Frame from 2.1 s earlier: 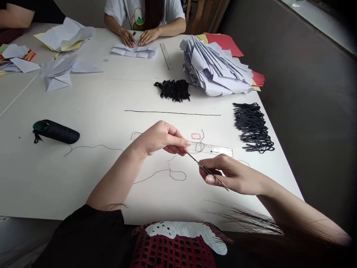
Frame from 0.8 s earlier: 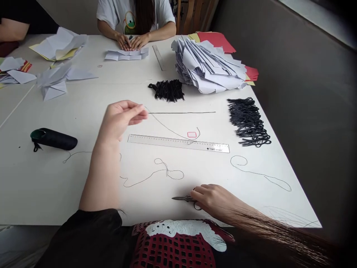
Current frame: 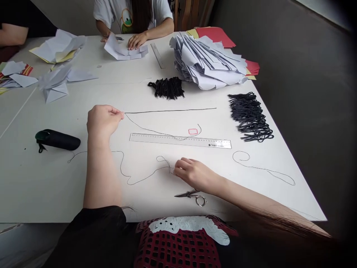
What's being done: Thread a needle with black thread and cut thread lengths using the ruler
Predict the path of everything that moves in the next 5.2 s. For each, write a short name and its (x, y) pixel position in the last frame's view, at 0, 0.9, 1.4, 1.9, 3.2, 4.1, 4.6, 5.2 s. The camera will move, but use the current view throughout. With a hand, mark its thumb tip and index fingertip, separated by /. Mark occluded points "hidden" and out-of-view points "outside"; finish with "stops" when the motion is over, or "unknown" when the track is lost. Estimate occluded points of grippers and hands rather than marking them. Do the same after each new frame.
thick black cord piece: (166, 135) (166, 135) (167, 135) (168, 134) (174, 137) (175, 135) (173, 137) (176, 128)
thin black thread: (156, 170) (154, 171) (154, 171) (153, 162) (155, 160) (158, 157) stops
left hand: (122, 117)/(122, 117) (129, 121)/(126, 121) (127, 123)/(126, 123) (140, 121)/(142, 114) (171, 117)/(175, 109) (176, 108)/(170, 90) (180, 114)/(180, 97) (185, 117)/(184, 128)
right hand: (179, 172)/(178, 175) (169, 169)/(172, 168) (171, 163)/(172, 166) (180, 146)/(181, 150) (199, 123)/(201, 123) (181, 116)/(184, 107) (180, 116)/(182, 119) (191, 111)/(193, 105)

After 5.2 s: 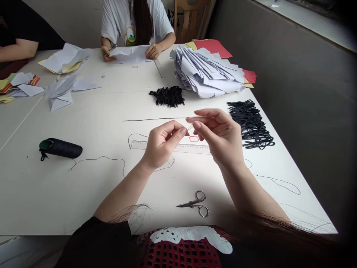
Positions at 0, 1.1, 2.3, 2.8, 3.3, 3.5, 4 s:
thick black cord piece: (177, 138) (173, 146) (175, 144) (188, 129) (215, 123) (224, 122) (193, 143)
thin black thread: (162, 168) (162, 168) (164, 168) (161, 169) (149, 164) (141, 168) (143, 162)
left hand: (187, 128)/(185, 139) (185, 127)/(184, 139) (186, 124)/(184, 135) (188, 129)/(186, 136) (184, 143)/(181, 149) (172, 149)/(168, 156) (180, 135)/(179, 125)
right hand: (192, 123)/(194, 117) (190, 128)/(187, 132) (185, 127)/(185, 128) (201, 113)/(205, 120) (267, 93)/(279, 97) (301, 89)/(317, 91) (211, 128)/(219, 130)

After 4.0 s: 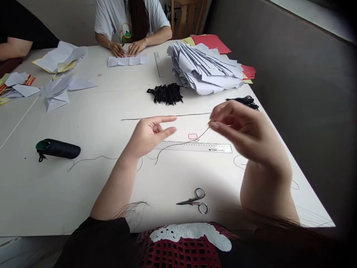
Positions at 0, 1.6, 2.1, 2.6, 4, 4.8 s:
small metal scissors: (194, 202) (194, 202) (194, 202) (194, 202) (194, 199) (191, 174)
thin black thread: (141, 161) (187, 148) (189, 154) (182, 150) (148, 155) (147, 158)
left hand: (178, 133)/(177, 123) (181, 153)/(177, 156) (178, 159)/(176, 163) (176, 149)/(174, 152) (175, 141)/(171, 144) (176, 144)/(173, 148)

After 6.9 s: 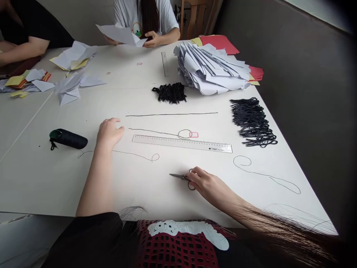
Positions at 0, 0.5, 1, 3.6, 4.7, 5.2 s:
black thread spool: (69, 138) (67, 140) (48, 129) (79, 139) stops
thin black thread: (131, 153) (131, 153) (131, 153) (157, 205) (118, 177) (110, 157)
left hand: (122, 128)/(120, 121) (97, 131)/(77, 121) (45, 130)/(41, 118) (76, 128)/(52, 123) (41, 135)/(43, 133) (166, 160)/(165, 145)

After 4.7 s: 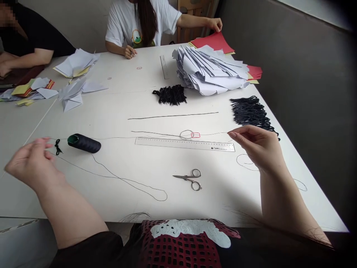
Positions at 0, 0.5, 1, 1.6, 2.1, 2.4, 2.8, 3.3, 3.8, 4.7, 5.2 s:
thin black thread: (123, 179) (114, 160) (114, 159) (115, 159) (115, 158) (115, 157) (114, 158) (112, 158) (112, 158) (109, 158) (110, 154)
left hand: (48, 140)/(50, 139) (170, 160)/(168, 146) (176, 158)/(175, 160) (181, 161)/(180, 164) (177, 163)/(179, 155) (185, 166)/(186, 163) (175, 154)/(174, 158) (174, 153)/(173, 158) (169, 150)/(170, 151) (176, 115)/(178, 118) (186, 127)/(188, 129)
right hand: (228, 134)/(230, 137) (194, 160)/(191, 160) (197, 150)/(197, 151) (181, 164)/(176, 161) (187, 158)/(187, 160) (184, 162)/(185, 165) (187, 137)/(185, 137) (184, 130)/(182, 132) (195, 120)/(195, 121) (185, 124)/(195, 118) (183, 125)/(190, 124)

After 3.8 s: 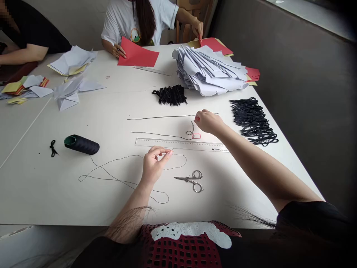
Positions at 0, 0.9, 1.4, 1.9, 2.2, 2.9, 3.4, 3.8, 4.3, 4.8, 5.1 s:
thick black cord piece: (177, 136) (186, 141) (182, 135) (183, 135) (185, 135) (189, 132) stops
left hand: (172, 152)/(172, 153) (181, 116)/(183, 119) (191, 128)/(192, 131) (192, 132)/(193, 139) (190, 131)/(192, 136) (192, 135)/(192, 138) (189, 130)/(192, 138) (190, 132)/(192, 139) (188, 132)/(188, 139) (189, 133)/(189, 140) (191, 132)/(193, 140)
right hand: (196, 121)/(196, 122) (192, 126)/(202, 120) (189, 127)/(195, 126) (187, 131)/(195, 126) (185, 129)/(194, 124) (187, 127)/(190, 129) (188, 125)/(191, 130) (186, 128)/(188, 132) (188, 126)/(184, 133) (187, 130)/(188, 135) (189, 127)/(188, 135)

